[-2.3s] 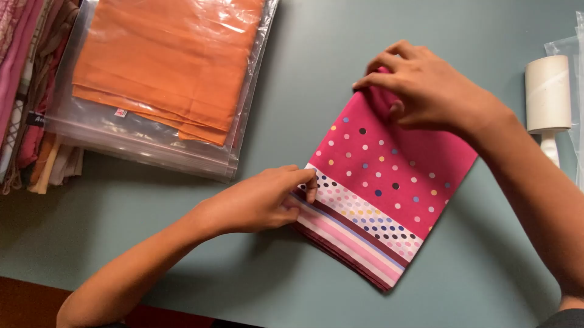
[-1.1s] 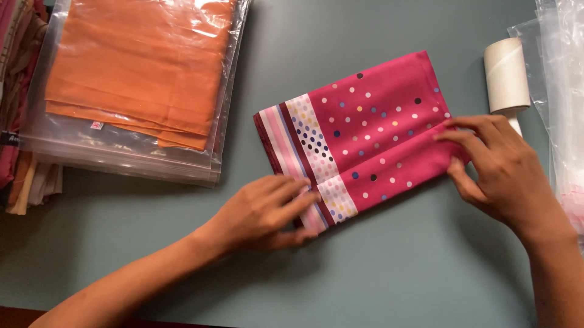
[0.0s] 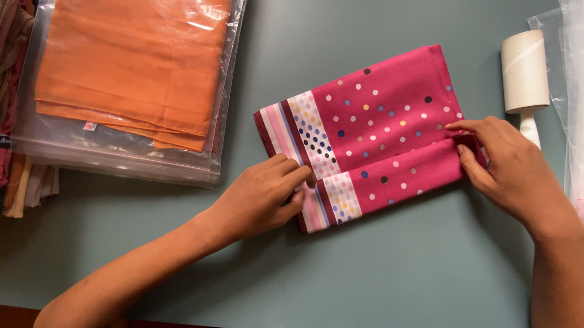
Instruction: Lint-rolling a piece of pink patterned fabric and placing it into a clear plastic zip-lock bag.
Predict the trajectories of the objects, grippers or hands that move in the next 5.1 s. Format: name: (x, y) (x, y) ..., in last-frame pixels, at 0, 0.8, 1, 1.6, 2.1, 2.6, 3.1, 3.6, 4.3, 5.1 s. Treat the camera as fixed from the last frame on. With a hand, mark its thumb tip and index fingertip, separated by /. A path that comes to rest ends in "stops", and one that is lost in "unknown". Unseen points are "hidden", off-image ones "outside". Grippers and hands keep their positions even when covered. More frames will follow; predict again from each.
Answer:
white lint roller: (526, 91) (534, 93) (525, 136) (468, 194) (412, 210) (367, 226) (341, 235) (335, 238) (360, 221) (511, 149)
left hand: (298, 190)/(305, 186) (342, 254)/(377, 208) (341, 257)/(375, 205) (339, 261)/(375, 208) (268, 231)/(320, 140) (227, 198)/(272, 102) (233, 204)/(292, 113) (304, 278)/(290, 253) (333, 224)/(326, 226) (338, 234)/(344, 213)
right hand: (463, 148)/(450, 130) (515, 149)/(562, 105) (521, 212)/(521, 189) (498, 230)/(502, 211) (423, 259)/(428, 236) (394, 268)/(389, 249) (374, 275)/(361, 255) (363, 278)/(355, 257) (387, 263)/(382, 241) (528, 197)/(529, 175)

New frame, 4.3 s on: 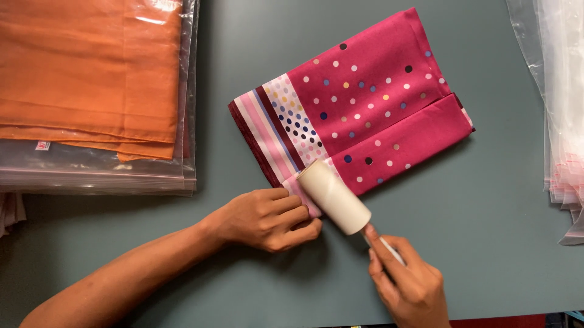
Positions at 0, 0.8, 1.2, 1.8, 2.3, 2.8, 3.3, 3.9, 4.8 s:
white lint roller: (347, 211) (491, 121) (494, 139) (356, 203) (404, 187) (490, 103) (420, 84) (309, 96) (491, 13)
left hand: (318, 220)/(311, 222) (325, 228)/(329, 206) (320, 211)/(344, 184) (259, 192)/(287, 138) (315, 205)/(315, 193) (318, 204)/(317, 194) (314, 202)/(314, 196) (311, 202)/(310, 195) (317, 212)/(317, 198)
right hand: (377, 250)/(370, 230) (510, 169)/(510, 146) (518, 179)/(518, 160) (385, 243)/(380, 229) (442, 217)/(441, 199) (510, 149)/(511, 127) (446, 79)/(444, 76) (335, 87)/(335, 79) (518, 35)/(515, 32)

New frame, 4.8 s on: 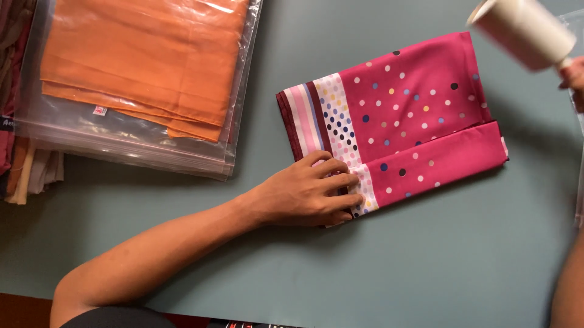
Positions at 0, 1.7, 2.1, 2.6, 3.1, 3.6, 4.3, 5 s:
pink polka-dot fabric: (392, 128) (393, 126) (389, 120) (442, 136) (397, 191) (397, 187) (412, 201) (383, 216)
white lint roller: (538, 44) (570, 121) stops
left hand: (353, 212)/(355, 198) (346, 211)/(339, 212) (354, 194)/(339, 206) (339, 162)/(357, 185) (312, 142)/(329, 147) (296, 157)/(305, 160) (355, 265)/(382, 225) (346, 212)/(370, 174)
right hand: (565, 68)/(562, 65) (535, 167)/(538, 133) (498, 160)/(496, 142) (557, 167)/(557, 164) (509, 150)/(518, 111) (476, 135)/(485, 96) (357, 170)/(367, 96) unknown

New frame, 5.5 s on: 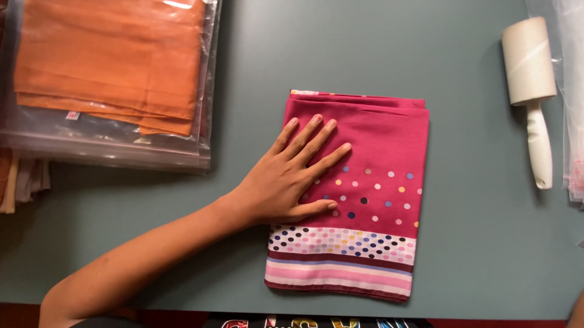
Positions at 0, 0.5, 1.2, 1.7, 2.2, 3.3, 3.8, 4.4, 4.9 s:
clear zip-lock bag: hidden (448, 51) (348, 58) (339, 56) (341, 57) (378, 5) (372, 7) (368, 1) (381, 2)
left hand: (337, 206)/(349, 147) (360, 166)/(309, 56) (276, 27)/(268, 4) (255, 20)/(272, 13) (246, 9)/outside (327, 72)/(328, 75) (319, 74)/(333, 74) (309, 72)/(333, 68) (299, 70)/(327, 45)

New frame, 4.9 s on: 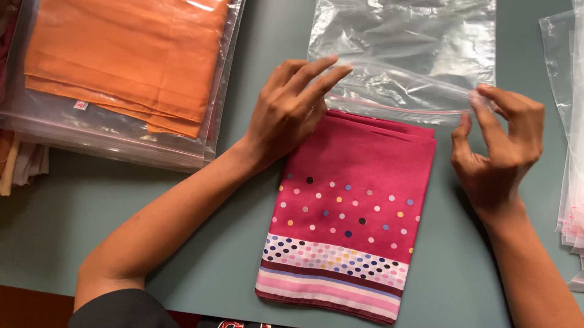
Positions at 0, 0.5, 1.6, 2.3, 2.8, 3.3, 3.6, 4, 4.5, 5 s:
pink polka-dot fabric: (347, 214) (347, 214) (345, 216) (342, 219) (346, 192) (350, 202) (349, 203) (348, 201) (352, 198) (351, 197)
clear zip-lock bag: (403, 32) (408, 34) (378, 37) (377, 35) (394, 31) (386, 20) (383, 29) (373, 29) (382, 43) (388, 44)
left hand: (313, 87)/(345, 69) (298, 85)/(330, 62) (284, 86)/(326, 60) (284, 83)/(325, 61) (310, 78)/(331, 51) (325, 89)/(338, 90) (314, 95)/(351, 97) (307, 98)/(346, 97) (316, 105)/(354, 93) (321, 115)/(357, 108)
right hand: (474, 111)/(471, 98) (497, 144)/(455, 119) (313, 107)/(325, 101) (325, 124)/(323, 109) (346, 93)/(342, 97) (443, 120)/(457, 125) (433, 139)/(453, 132) (445, 125)/(453, 131) (446, 120)/(479, 119) (446, 113)/(502, 113)

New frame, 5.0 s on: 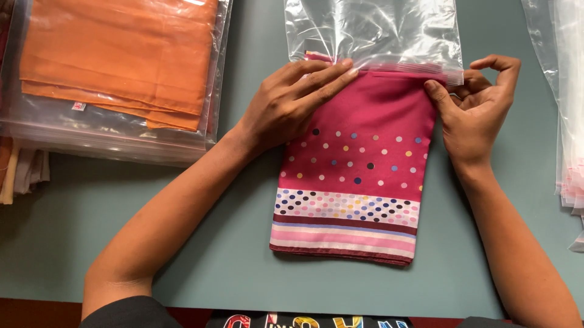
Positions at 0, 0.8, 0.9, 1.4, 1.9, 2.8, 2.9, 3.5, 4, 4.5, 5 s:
pink polka-dot fabric: (354, 162) (353, 149) (353, 149) (353, 149) (355, 148) (360, 120) (360, 123) (358, 118) (358, 63) (350, 54) (348, 28)
clear zip-lock bag: (372, 18) (379, 21) (385, 16) (374, 14) (374, 26) (371, 13) (370, 16) (361, 10) outside outside outside
left hand: (320, 85)/(352, 74) (285, 81)/(288, 97) (278, 79)/(288, 95) (304, 129)/(307, 137) (300, 243)/(325, 124) (331, 161)/(326, 122) (323, 192)/(332, 122) (320, 130)/(335, 117) (318, 115)/(330, 100) (312, 111)/(326, 98) (295, 96)/(331, 94)
right hand: (429, 78)/(477, 70) (435, 117)/(434, 107) (436, 121)/(436, 113) (377, 190)/(378, 149) (369, 262)/(354, 139) (376, 166)/(383, 126) (368, 186)/(379, 118) (312, 150)/(311, 101) (306, 85)/(302, 31) (304, 117)/(301, 56) (320, 100)/(324, 33)

